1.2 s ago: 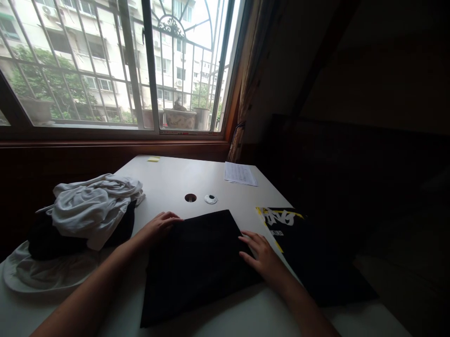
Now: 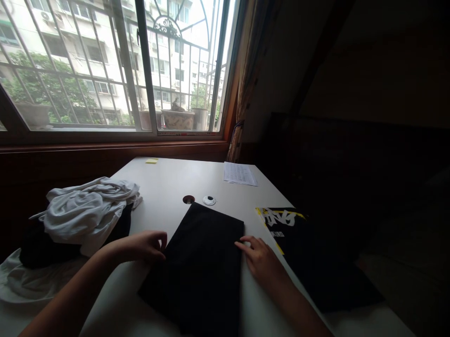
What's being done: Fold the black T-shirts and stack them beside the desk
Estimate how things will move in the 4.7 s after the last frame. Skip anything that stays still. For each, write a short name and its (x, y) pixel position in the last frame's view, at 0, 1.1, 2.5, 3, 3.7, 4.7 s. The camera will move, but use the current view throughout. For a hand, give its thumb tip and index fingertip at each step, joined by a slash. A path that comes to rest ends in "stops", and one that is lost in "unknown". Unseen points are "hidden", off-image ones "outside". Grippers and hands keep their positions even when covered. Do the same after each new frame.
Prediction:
plain black folded T-shirt: (198, 267) (199, 267) (198, 264) (210, 266) (226, 267) (232, 274)
left hand: (166, 260)/(164, 252) (180, 239)/(187, 227) (175, 228)/(170, 215) (180, 230)/(172, 211) (181, 229)/(176, 230) (194, 242)/(192, 218)
right hand: (251, 254)/(235, 243) (229, 281)/(223, 253) (233, 257)/(229, 245) (239, 263)/(245, 263) (255, 260)/(254, 248) (248, 255)/(244, 255)

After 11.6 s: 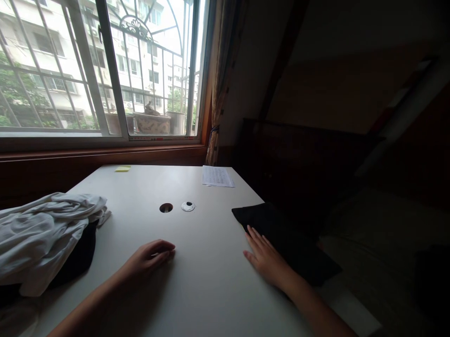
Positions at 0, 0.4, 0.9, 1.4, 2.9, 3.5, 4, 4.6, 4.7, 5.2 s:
plain black folded T-shirt: (284, 241) (287, 242) (287, 246) (286, 242) (287, 244) (290, 243) (282, 248) (273, 241) stops
left hand: (170, 251)/(175, 250) (171, 251)/(175, 251) (171, 252)/(176, 251) (173, 251)/(176, 251) (174, 249)/(177, 251) (175, 250)/(178, 251) (174, 251)/(177, 252) (169, 253)/(174, 247) (162, 248)/(169, 240) (44, 227)/(27, 217)
right hand: (244, 250)/(244, 232) (243, 264)/(242, 243) (245, 227)/(243, 215) (235, 221)/(236, 211) (249, 221)/(250, 214) (263, 255)/(257, 241) (306, 259)/(298, 252) (229, 263)/(224, 248) (210, 269)/(205, 253) (205, 269)/(198, 258)

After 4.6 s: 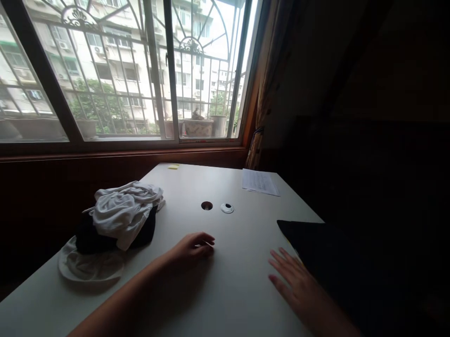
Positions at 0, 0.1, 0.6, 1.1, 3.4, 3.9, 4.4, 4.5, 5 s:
white T-shirt: (127, 208) (127, 208) (131, 208) (132, 207) (232, 259) (233, 261) (234, 258) (232, 258) (229, 255)
left hand: (211, 249)/(215, 244) (205, 242)/(211, 237) (130, 205)/(122, 196) (132, 206)/(128, 204) (195, 233)/(199, 231) (186, 229)/(192, 218) (183, 230)/(189, 215) (184, 230)/(190, 215) (191, 232)/(195, 224)
right hand: (272, 279)/(266, 261) (250, 278)/(245, 259) (245, 276)/(238, 262) (246, 278)/(239, 273) unknown

